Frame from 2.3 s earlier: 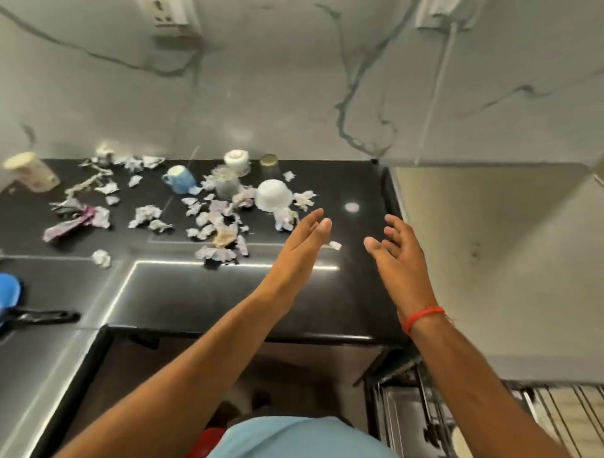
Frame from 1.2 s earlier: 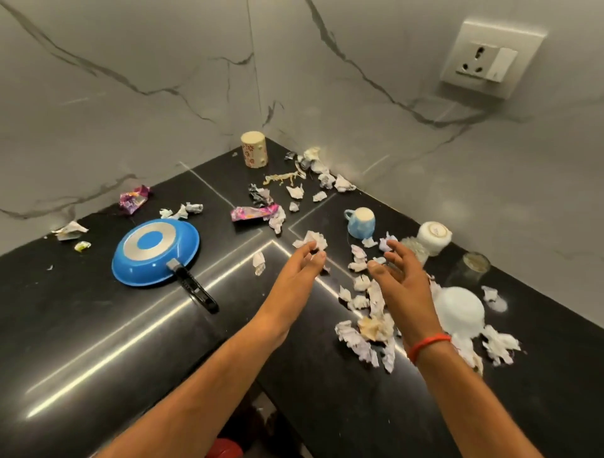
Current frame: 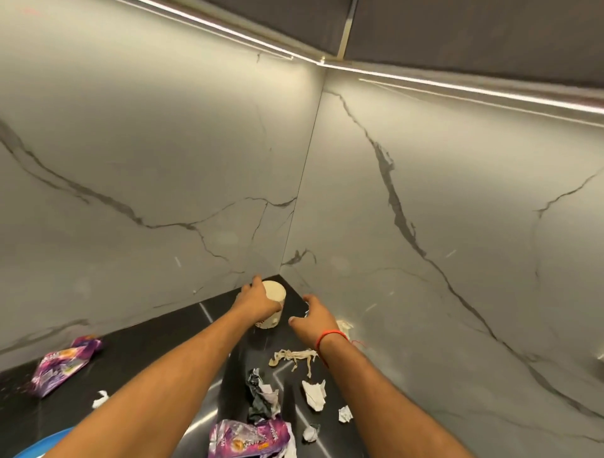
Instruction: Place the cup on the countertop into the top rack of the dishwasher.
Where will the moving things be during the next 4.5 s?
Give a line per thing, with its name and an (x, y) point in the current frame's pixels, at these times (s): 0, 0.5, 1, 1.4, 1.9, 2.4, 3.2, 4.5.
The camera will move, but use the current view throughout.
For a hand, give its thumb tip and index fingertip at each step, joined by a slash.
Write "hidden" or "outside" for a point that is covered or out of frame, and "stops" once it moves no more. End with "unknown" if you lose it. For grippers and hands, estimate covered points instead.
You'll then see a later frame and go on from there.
cream mug with red floral pattern: (271, 302) (272, 302) (315, 352) outside hidden hidden hidden hidden
left hand: (280, 306)/(256, 276) (285, 309)/(266, 280) (329, 371)/(322, 318) outside unknown
right hand: (291, 320)/(303, 295) (291, 326)/(304, 300) (296, 383)/(317, 340) outside unknown

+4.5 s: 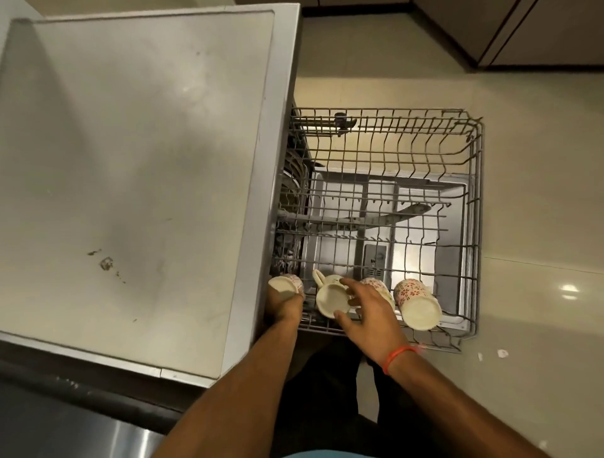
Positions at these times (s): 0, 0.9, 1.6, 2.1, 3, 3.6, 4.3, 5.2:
small white bowl: outside outside outside outside outside outside outside (366, 240)
left hand: (307, 285)/(282, 285) (324, 299)/(284, 264) outside outside outside outside outside (350, 314)/(342, 266)
right hand: (337, 313)/(340, 276) (355, 309)/(367, 266) (257, 405)/(229, 339) outside outside outside outside (364, 309)/(374, 198)

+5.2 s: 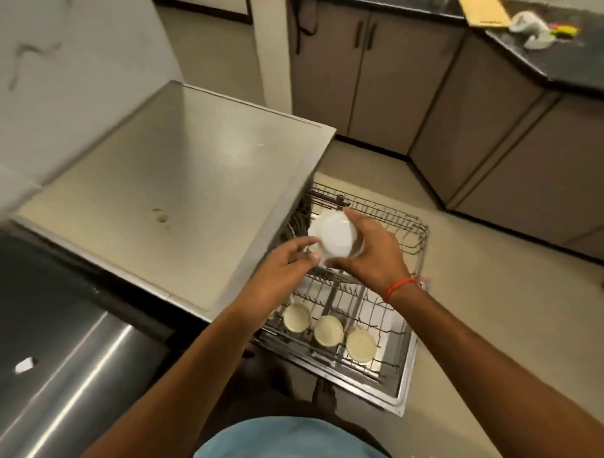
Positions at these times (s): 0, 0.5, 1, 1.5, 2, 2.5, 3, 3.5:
small white bowl: (334, 235) (364, 287) (362, 294) (360, 299) (361, 304) stops
left hand: (317, 251)/(319, 233) (354, 291)/(353, 280) (358, 304)/(353, 291) (355, 306)/(352, 293) (354, 303)/(351, 287) (319, 307)/(315, 281) (84, 357)/(61, 327) outside
right hand: (323, 265)/(343, 211) (349, 302)/(376, 274) (354, 301)/(374, 286) (358, 310)/(373, 290) (368, 312)/(392, 299) (336, 306)/(355, 281) (130, 325)/(128, 287) outside

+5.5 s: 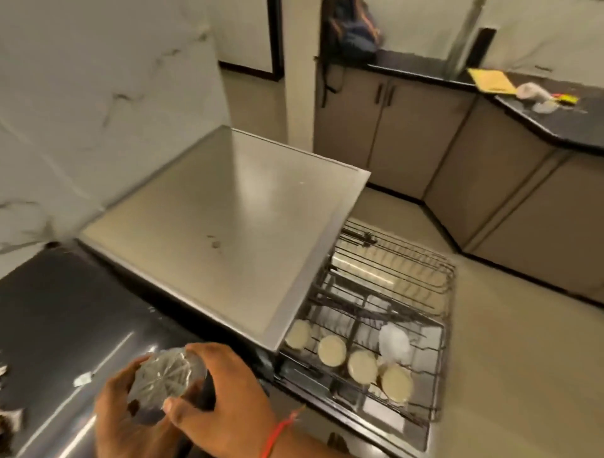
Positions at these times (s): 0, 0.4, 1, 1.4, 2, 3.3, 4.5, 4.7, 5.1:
clear cut-glass tumbler: (165, 380) (308, 331) (370, 311) (363, 314) (366, 321) (376, 302) stops
right hand: (165, 401)/(184, 342) (308, 344)/(321, 308) (370, 318)/(375, 303) (362, 320)/(369, 308) (366, 321)/(375, 315) (374, 302)/(383, 299) (333, 287)/(343, 260) (253, 289)/(260, 256) (48, 347)/(58, 303)

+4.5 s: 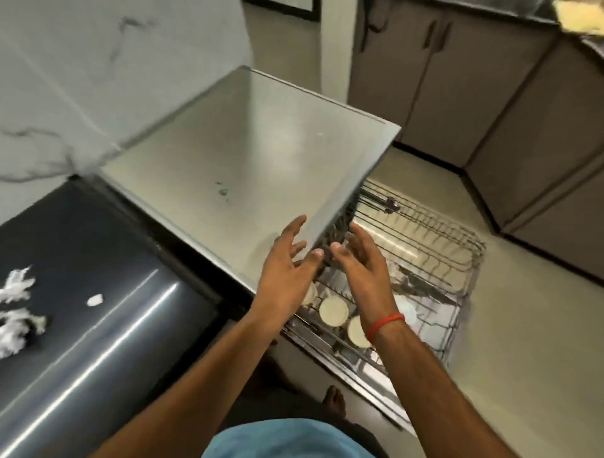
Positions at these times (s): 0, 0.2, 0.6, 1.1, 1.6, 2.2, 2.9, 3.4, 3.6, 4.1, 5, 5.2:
small clear glass: hidden outside outside outside outside outside (122, 214) (317, 250) (372, 273) (427, 291) (412, 286) (414, 283)
left hand: (319, 248)/(305, 212) (232, 242)/(211, 207) (44, 270)/(12, 247) outside outside outside (93, 228)/(83, 205) (302, 256)/(306, 238) (364, 279)/(369, 258) (416, 295)/(429, 272) (416, 287)/(413, 278) (417, 285)/(414, 274)
right hand: (334, 246)/(350, 219) (247, 235)/(260, 203) (56, 262)/(68, 225) outside outside outside (94, 237)/(107, 204) (301, 268)/(319, 237) (361, 284)/(384, 256) (420, 298)/(435, 280) (408, 290)/(423, 280) (411, 287)/(427, 280)

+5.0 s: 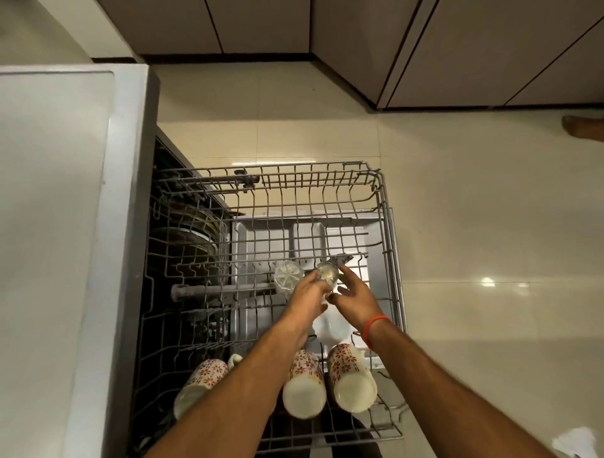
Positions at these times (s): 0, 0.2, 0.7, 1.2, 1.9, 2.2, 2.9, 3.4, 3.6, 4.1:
left hand: (330, 292)/(322, 271) (331, 299)/(320, 273) (314, 449)/(301, 390) unknown
right hand: (324, 298)/(335, 263) (326, 301)/(339, 266) (351, 413)/(358, 339) unknown

